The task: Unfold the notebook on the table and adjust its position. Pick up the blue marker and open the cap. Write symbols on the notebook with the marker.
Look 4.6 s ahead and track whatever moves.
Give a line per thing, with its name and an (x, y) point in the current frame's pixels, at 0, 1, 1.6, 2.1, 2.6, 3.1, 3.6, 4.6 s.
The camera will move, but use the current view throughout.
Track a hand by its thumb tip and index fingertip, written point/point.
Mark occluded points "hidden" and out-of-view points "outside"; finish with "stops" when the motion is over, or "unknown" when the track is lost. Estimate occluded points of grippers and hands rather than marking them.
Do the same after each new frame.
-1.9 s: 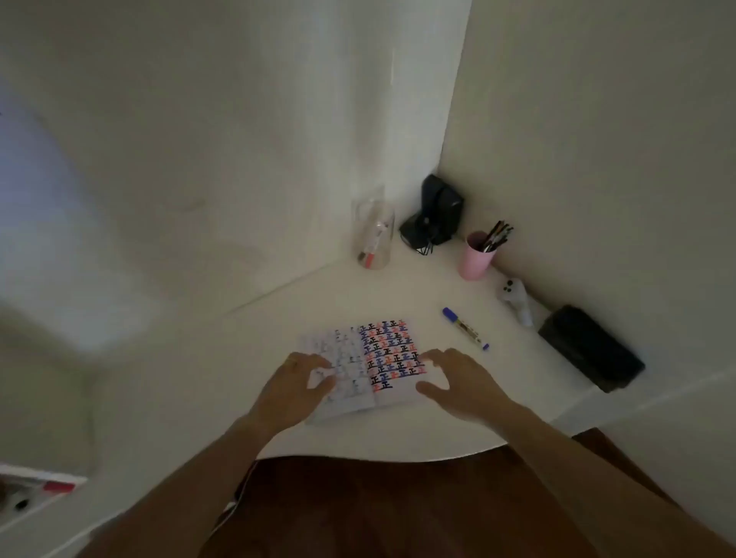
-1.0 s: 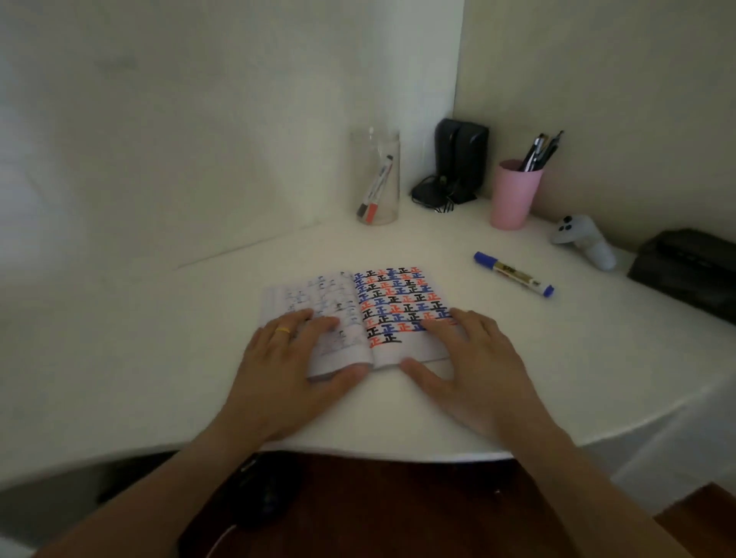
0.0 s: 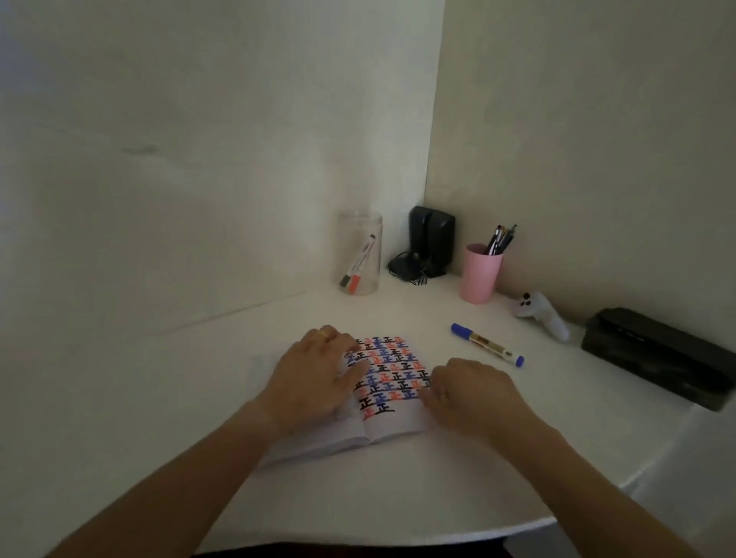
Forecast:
blue marker with white barrel: (489, 346) (396, 329) (394, 330) (406, 318) (410, 317) (445, 304) (450, 357) (444, 381)
blue marker cap: (461, 331) (426, 306) (370, 355) (378, 338) (380, 337) (350, 326) (367, 378) (367, 381)
left hand: (366, 360)/(355, 348) (374, 361)/(367, 348) (371, 331)/(370, 304) (382, 335)/(371, 360) (383, 337)/(374, 348) (348, 314)/(339, 348) (373, 383)/(372, 370) (371, 385)/(368, 376)
right hand: (417, 383)/(431, 381) (413, 313)/(407, 292) (374, 339)/(371, 340) (389, 315)/(383, 335) (389, 314)/(382, 332) (430, 298)/(421, 303) (420, 365)/(417, 362) (408, 391)/(407, 388)

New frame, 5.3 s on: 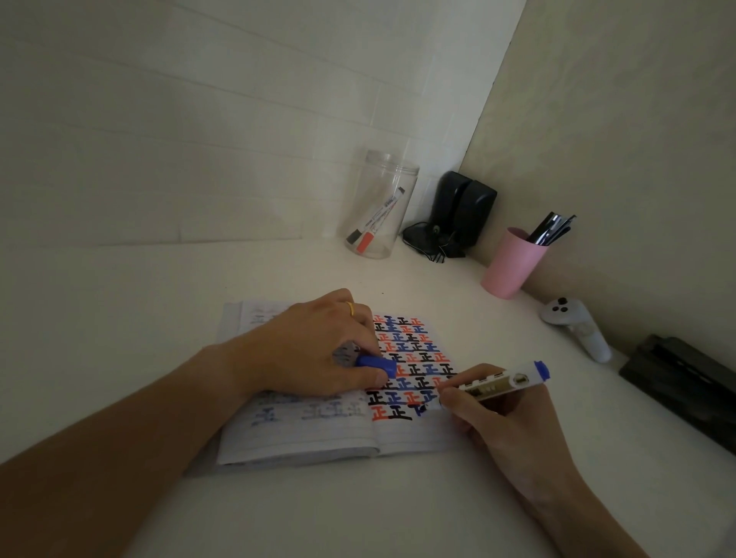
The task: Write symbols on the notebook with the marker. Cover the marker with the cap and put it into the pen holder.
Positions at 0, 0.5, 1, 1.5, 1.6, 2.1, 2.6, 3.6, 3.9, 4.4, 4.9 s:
blue marker with white barrel: (486, 388) (477, 393) (494, 389) (485, 286) (463, 281) (428, 291) (409, 291) (406, 279) (376, 326) (432, 102) (377, 183)
blue marker cap: (377, 365) (377, 365) (375, 364) (372, 358) (371, 342) (349, 286) (368, 287) (378, 301) (379, 367) (395, 122) (356, 202)
left hand: (392, 373)/(380, 362) (391, 374)/(381, 362) (391, 375)/(383, 362) (383, 367)/(385, 355) (384, 349)/(384, 338) (346, 294)/(349, 279) (361, 288)/(369, 280) (382, 300)/(373, 330) (393, 316)/(362, 343) (331, 275)/(305, 300) (332, 271)/(305, 295)
right hand: (442, 392)/(442, 393) (430, 404)/(431, 397) (445, 397)/(446, 401) (451, 279)/(452, 286) (439, 272)/(438, 274) (425, 285)/(420, 283) (418, 284)/(401, 282) (406, 273)/(436, 236) (380, 306)/(379, 272) (435, 101)/(471, 78) (394, 150)/(398, 152)

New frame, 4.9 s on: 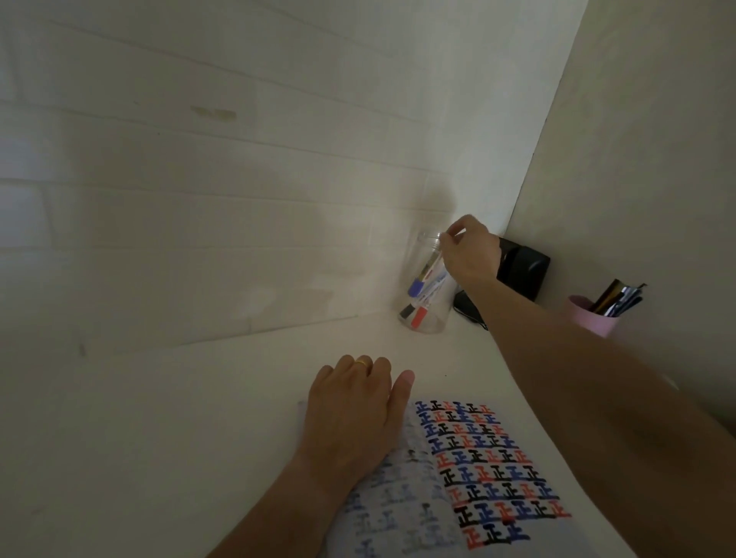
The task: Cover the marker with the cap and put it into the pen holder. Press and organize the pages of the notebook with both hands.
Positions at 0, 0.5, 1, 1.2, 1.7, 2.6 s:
open notebook with colored symbols: (436, 474) (436, 474) (436, 474) (436, 474) (444, 490) (458, 492)
blue marker with white barrel: (431, 263) (428, 296) stops
blue marker cap: (415, 288) (420, 313) hidden hidden hidden hidden
left hand: (405, 371)/(378, 395) (403, 374)/(383, 379) (429, 502)/(405, 450) outside/(389, 494) outside/(385, 495) outside/(388, 496)
right hand: (447, 233)/(450, 234) (459, 256)/(465, 253) (588, 453)/(557, 451) (574, 553)/(561, 500) outside/(554, 519) outside/(547, 518)

